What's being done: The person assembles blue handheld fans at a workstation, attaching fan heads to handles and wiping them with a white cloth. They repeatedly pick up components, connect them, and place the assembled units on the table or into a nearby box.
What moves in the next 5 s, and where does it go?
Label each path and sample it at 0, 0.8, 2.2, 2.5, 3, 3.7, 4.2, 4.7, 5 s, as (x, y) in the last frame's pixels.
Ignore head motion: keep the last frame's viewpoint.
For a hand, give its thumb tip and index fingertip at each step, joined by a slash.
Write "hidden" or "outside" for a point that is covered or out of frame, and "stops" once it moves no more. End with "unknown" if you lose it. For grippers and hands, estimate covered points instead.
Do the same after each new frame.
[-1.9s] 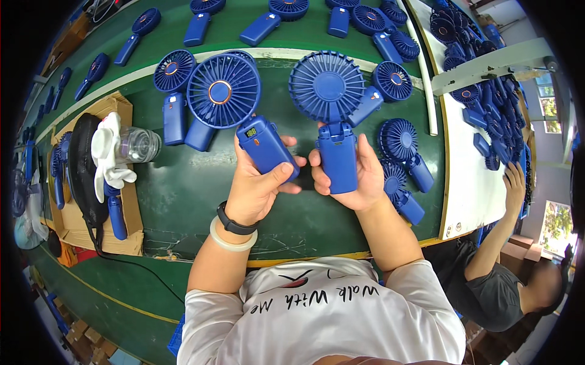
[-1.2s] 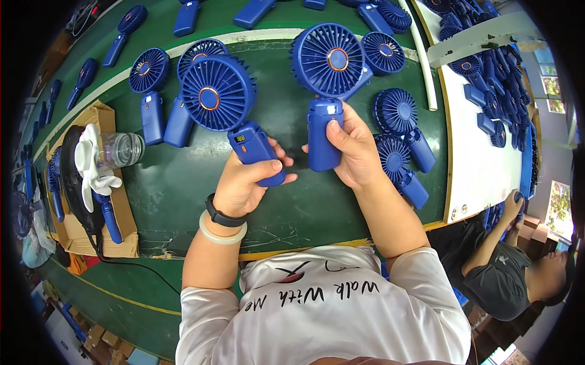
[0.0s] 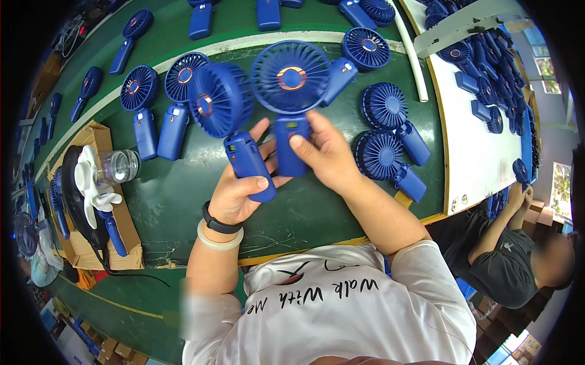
blue handheld fan: (235, 133) (211, 133) (223, 147) (225, 148) (306, 161) (482, 155) hidden hidden hidden
blue handheld fan: (291, 113) (242, 110) (256, 123) (255, 121) (302, 100) (465, 137) hidden hidden hidden
blue handheld fan: (352, 64) (301, 74) (317, 106) (319, 106) (283, 68) (445, 127) hidden hidden hidden
blue handheld fan: (179, 105) (179, 105) (179, 105) (179, 105) (179, 105) (194, 98) (246, 108) (230, 132) (230, 130)
blue handheld fan: (393, 168) (393, 168) (393, 168) (393, 168) (393, 168) (393, 168) (393, 168) (394, 162) (369, 158)
left hand: (268, 181)/(266, 123) (238, 186)/(242, 121) (254, 202)/(253, 126) (264, 196)/(260, 132) (310, 208)/(283, 134) (197, 128)/(181, 117) (225, 148)/(253, 122) (252, 146)/(246, 123) (248, 143)/(245, 123)
right hand: (292, 138)/(289, 110) (319, 121)/(328, 83) (317, 128)/(314, 107) (315, 127)/(313, 102) (292, 192)/(284, 136) (491, 157)/(459, 131) (472, 127)/(474, 115) (406, 189)/(415, 159) (403, 170)/(401, 148)

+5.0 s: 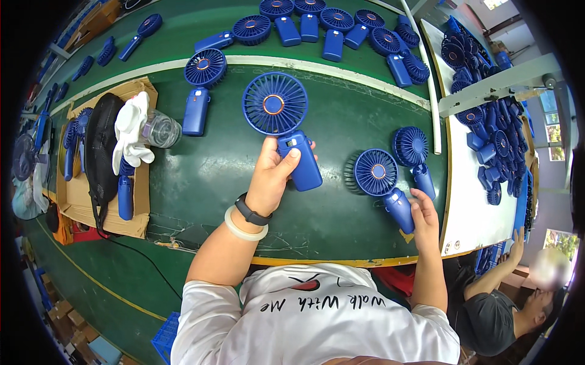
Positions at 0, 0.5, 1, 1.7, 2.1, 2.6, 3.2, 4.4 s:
blue handheld fan: (285, 133) (287, 135) (282, 130) (274, 124) (282, 129) (296, 128) (277, 126) (279, 137)
blue handheld fan: (387, 190) (380, 121) (346, 122) (349, 124) (342, 127) (320, 132) (307, 122) (306, 133)
blue handheld fan: (416, 163) (416, 163) (416, 163) (416, 163) (416, 163) (416, 163) (401, 149) (352, 131)
left hand: (298, 149)/(296, 133) (296, 149)/(295, 130) (290, 146)/(289, 130) (304, 170)/(292, 143) (306, 181)/(301, 155) (301, 177)/(304, 132) (281, 170)/(302, 132) (299, 186)/(300, 130)
right hand: (410, 207)/(411, 189) (403, 144)/(369, 123) (372, 132)/(335, 122) (345, 142)/(337, 122) (337, 145)/(332, 126) (322, 170)/(324, 138) (401, 165)/(400, 151) (343, 149)/(340, 130)

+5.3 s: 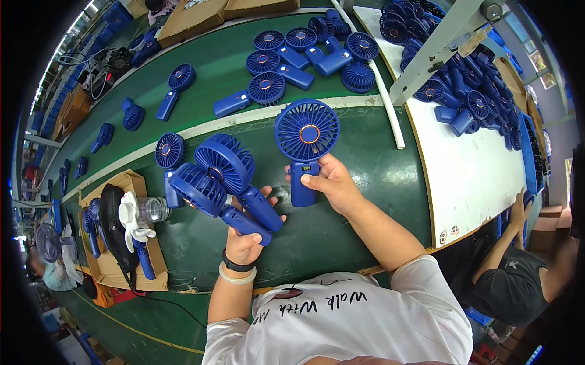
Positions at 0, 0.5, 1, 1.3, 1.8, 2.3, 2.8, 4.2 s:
blue handheld fan: (222, 209) (363, 196) (450, 190) (472, 176) hidden hidden hidden hidden
blue handheld fan: (243, 189) (361, 150) (431, 174) (457, 164) hidden hidden hidden hidden
blue handheld fan: (305, 159) (356, 127) (411, 160) (444, 157) hidden hidden hidden hidden
blue handheld fan: (251, 94) (251, 94) (245, 95) (249, 104) (259, 158) (250, 155) (236, 157) (229, 162)
blue handheld fan: (348, 54) (348, 54) (348, 54) (348, 54) (348, 54) (353, 58) (327, 189) (279, 232)
left hand: (262, 238)/(247, 184) (356, 234)/(333, 179) (231, 111)/(228, 90) (241, 124)/(237, 113) (245, 176)/(267, 171) (237, 176)/(261, 166) (224, 178)/(254, 169) (203, 196)/(237, 168)
right hand: (302, 178)/(297, 153) (364, 220)/(345, 171) (459, 202)/(409, 159) (479, 187)/(448, 158) (459, 147)/(468, 141) (345, 67)/(331, 57) (321, 225)/(310, 218) (260, 165)/(248, 149)

